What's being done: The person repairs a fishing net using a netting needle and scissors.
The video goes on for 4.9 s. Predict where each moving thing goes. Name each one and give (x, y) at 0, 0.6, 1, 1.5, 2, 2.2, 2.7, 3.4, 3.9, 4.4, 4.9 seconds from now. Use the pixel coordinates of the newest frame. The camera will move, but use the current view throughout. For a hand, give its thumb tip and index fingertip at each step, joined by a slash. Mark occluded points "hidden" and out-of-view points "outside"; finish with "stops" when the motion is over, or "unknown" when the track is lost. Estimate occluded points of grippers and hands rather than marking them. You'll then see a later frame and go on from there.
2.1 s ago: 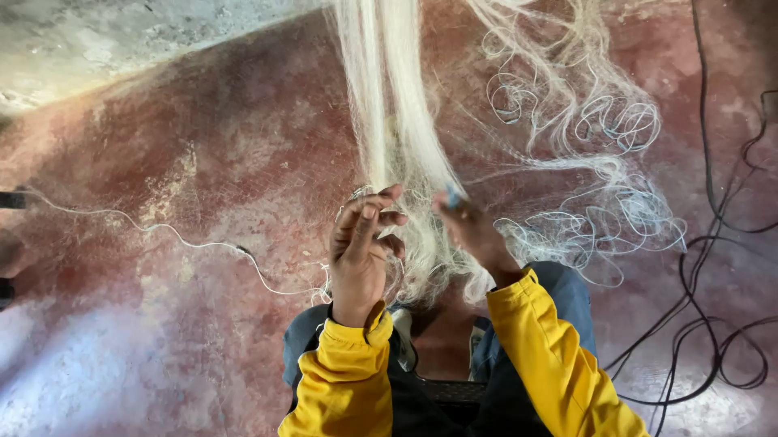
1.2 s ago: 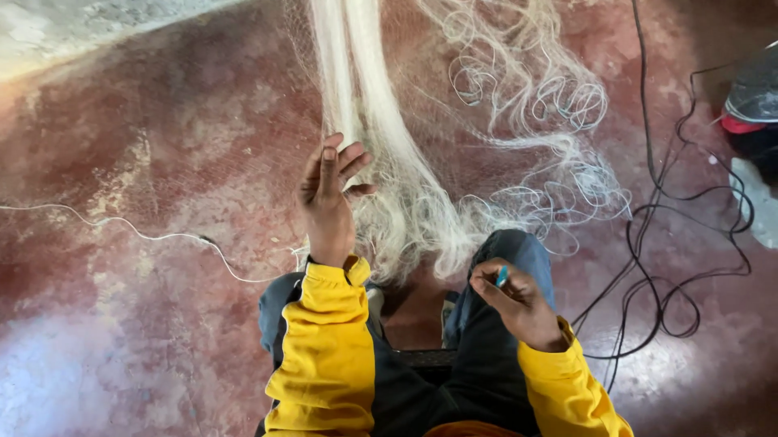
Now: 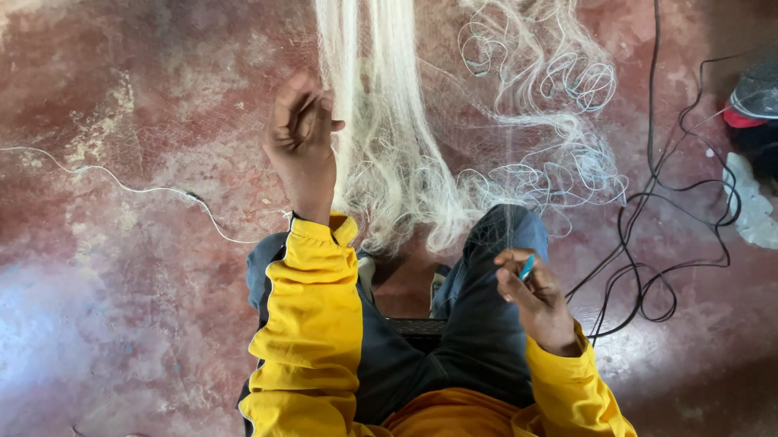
blue netting needle: (526, 268) (447, 288) (423, 288) (437, 275) (435, 188) (420, 221) (449, 309) (462, 332) (439, 351) (424, 371) (408, 393)
white fishing net: (383, 134) (400, 128) (399, 124) (387, 124) (380, 136) (384, 138) (411, 153) (424, 163) (424, 167) (423, 176) (445, 176)
left hand: (326, 98)/(305, 75) (416, 154)/(430, 137) (363, 193)/(368, 191) (293, 214)/(305, 208) (253, 215)/(272, 205) (249, 209)/(273, 199) (290, 199)/(312, 222) (295, 205)/(301, 206) (293, 275)/(309, 239) (310, 282)/(327, 236) (300, 293)/(311, 248)
right hand: (505, 273)/(500, 265) (429, 293)/(428, 249) (410, 296)/(405, 247) (415, 278)/(401, 245) (426, 181)/(416, 148) (409, 219)/(398, 190) (438, 296)/(422, 273) (454, 317)/(434, 286) (430, 339)/(412, 304) (414, 356)/(394, 319) (400, 374)/(377, 338)

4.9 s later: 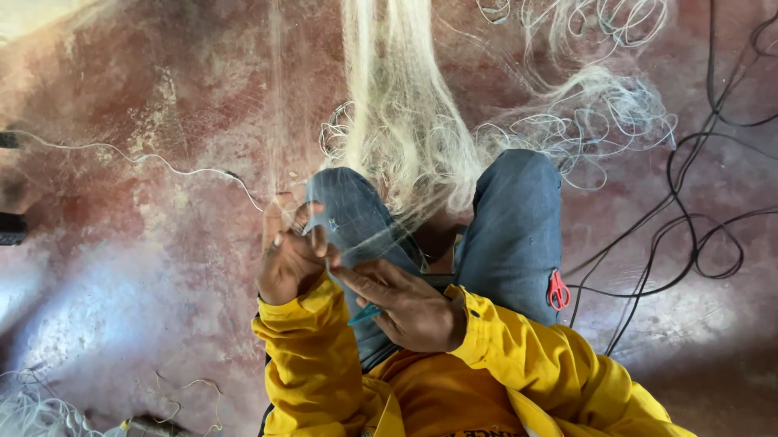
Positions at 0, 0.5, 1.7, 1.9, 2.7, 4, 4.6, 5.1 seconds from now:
blue netting needle: (365, 316) (396, 243) (387, 231) (378, 244) hidden (360, 369) stops
left hand: (274, 233)/(281, 192) (225, 261)/(241, 208) (206, 262)/(228, 211) (202, 261)/(221, 210) (245, 217)/(249, 185) (225, 219)/(206, 217) (216, 243)/(247, 212) (212, 242)/(296, 217)
right hand: (361, 301)/(331, 265) (392, 234)/(371, 199) (386, 218)/(360, 187) (382, 244)/(358, 207) (379, 331)/(344, 302) (371, 365)/(341, 346) (376, 361)/(344, 348) (369, 366)/(338, 353)

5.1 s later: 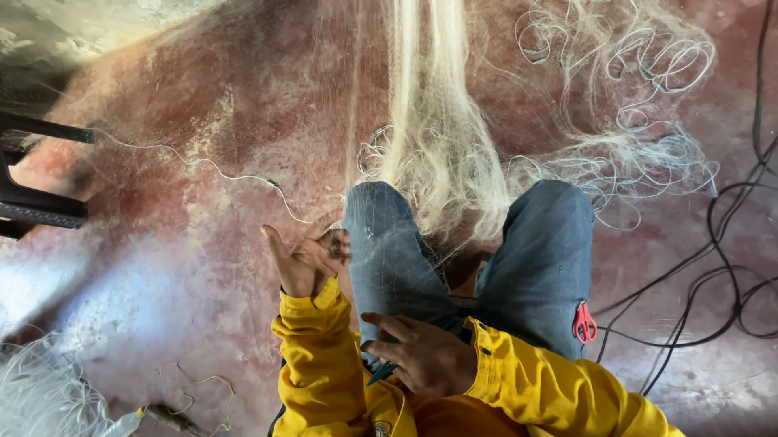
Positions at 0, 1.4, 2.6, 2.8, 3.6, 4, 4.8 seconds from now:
blue netting needle: (381, 374) (383, 379) (427, 345) (410, 364) (348, 404) (355, 391) (445, 322)
white fishing net: (435, 127) (432, 130) (410, 137) (411, 138) (430, 134) (434, 141) (435, 140)
left hand: (263, 233)/(339, 220) (286, 233)/(265, 240) (216, 241)/(227, 239) (253, 243)/(249, 235) (319, 263)/(309, 232) (326, 262)/(323, 238) (249, 262)/(247, 245)
right hand: (391, 368)/(364, 351) (394, 375)/(363, 357) (437, 348)/(417, 333) (426, 362)/(393, 343) (366, 389)/(330, 377) (374, 379)/(337, 362) (424, 309)/(385, 293)

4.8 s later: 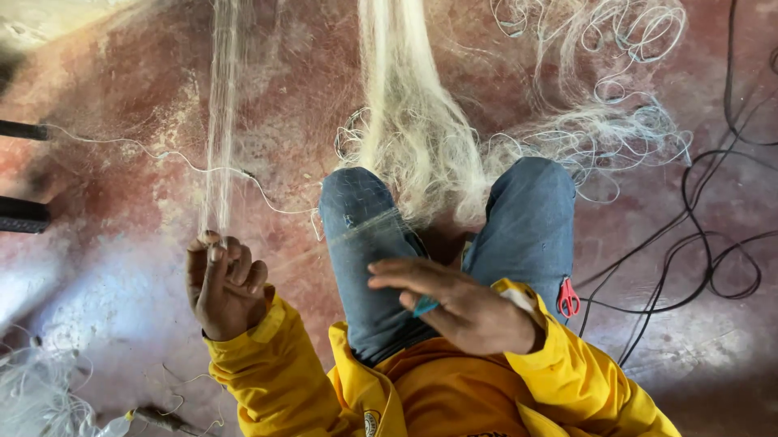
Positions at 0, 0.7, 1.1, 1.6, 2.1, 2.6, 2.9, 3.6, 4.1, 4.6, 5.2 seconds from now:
blue netting needle: (425, 306) (420, 199) (387, 155) (369, 136) (507, 120) (488, 132) (462, 146) (448, 158) (435, 160) (416, 151) (577, 219)
white fishing net: (407, 115) (399, 106) (397, 99) (391, 90) (395, 86) (365, 61) (343, 58) (340, 53) (347, 59) (336, 69) (339, 77)
left hand: (218, 257)/(214, 238) (166, 298)/(177, 272) (193, 304)/(208, 274) (194, 283)/(206, 256) (282, 129)/(281, 135) (319, 58)/(302, 43) (396, 73)/(412, 59) (370, 99)/(376, 116) (355, 129)/(347, 128) (357, 148)/(345, 152) (355, 149)/(342, 151)
right hand: (403, 294)/(362, 281) (393, 182)/(421, 203) (367, 140)/(345, 120) (341, 123)/(334, 132) (488, 104)/(481, 99) (464, 114)/(460, 105) (443, 130)/(442, 122) (430, 144)/(428, 130) (417, 149)/(414, 136) (404, 135)/(386, 129) (561, 222)/(562, 209)

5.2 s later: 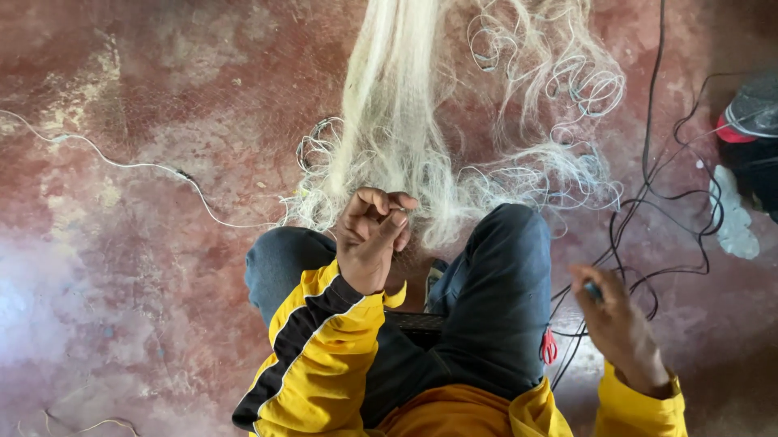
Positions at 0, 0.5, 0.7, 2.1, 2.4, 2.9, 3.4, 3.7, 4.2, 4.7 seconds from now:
blue netting needle: (592, 290) (564, 343) (564, 341) (489, 308) (459, 257) (458, 242) (459, 234) stops
red-handled scissors: (548, 345) (548, 345) (549, 350) (476, 293) (444, 255) (442, 232) (443, 228) (441, 225) stops
white fishing net: (391, 131) (408, 131) (408, 134) (392, 139) (392, 135) (392, 129) (387, 129) stops
left hand: (401, 215)/(384, 214) (401, 199)/(382, 203) (402, 202)/(384, 203) (412, 215)/(392, 214) (421, 221)/(398, 222) (432, 220)/(412, 227) (428, 212)/(411, 221) (423, 212)/(406, 222) (418, 210)/(404, 220) (416, 212)/(401, 221)
right hand: (576, 291)/(575, 277) (556, 352)/(551, 328) (545, 357)/(550, 326) (471, 319)/(464, 304) (436, 268)/(435, 231) (437, 245)/(443, 218) (442, 231)/(445, 204) stops

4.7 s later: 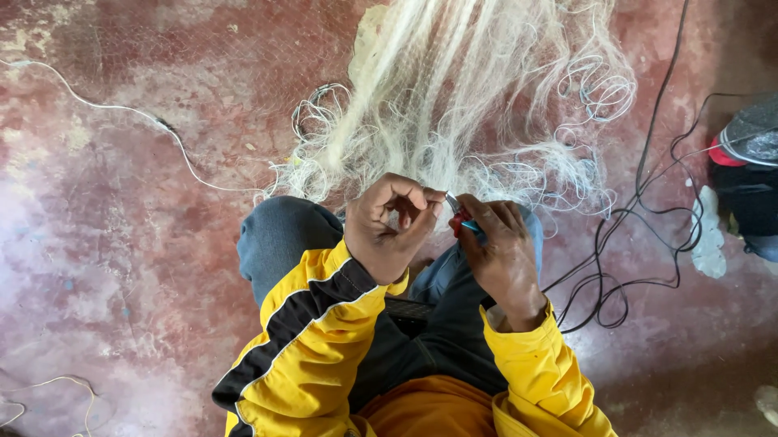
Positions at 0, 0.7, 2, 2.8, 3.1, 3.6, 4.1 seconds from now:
blue netting needle: (472, 226) (474, 255) (482, 248) (483, 265) (491, 262) (475, 265) (467, 255)
red-handled scissors: (457, 216) (463, 253) (466, 245) (472, 264) (483, 257) (465, 263) (456, 251)
white fishing net: (416, 104) (426, 111) stops
left hand: (437, 203)/(421, 212) (410, 188)/(405, 176) (395, 153)/(407, 167) (429, 180)/(401, 185) (429, 184)/(406, 186) (423, 172)/(402, 182) (425, 184)/(404, 189)
right hand: (454, 219)/(458, 193) (447, 287)/(440, 251) (447, 275)/(453, 240) (453, 296)/(450, 252) (461, 291)/(460, 248) (448, 294)/(447, 247) (443, 280)/(444, 225)

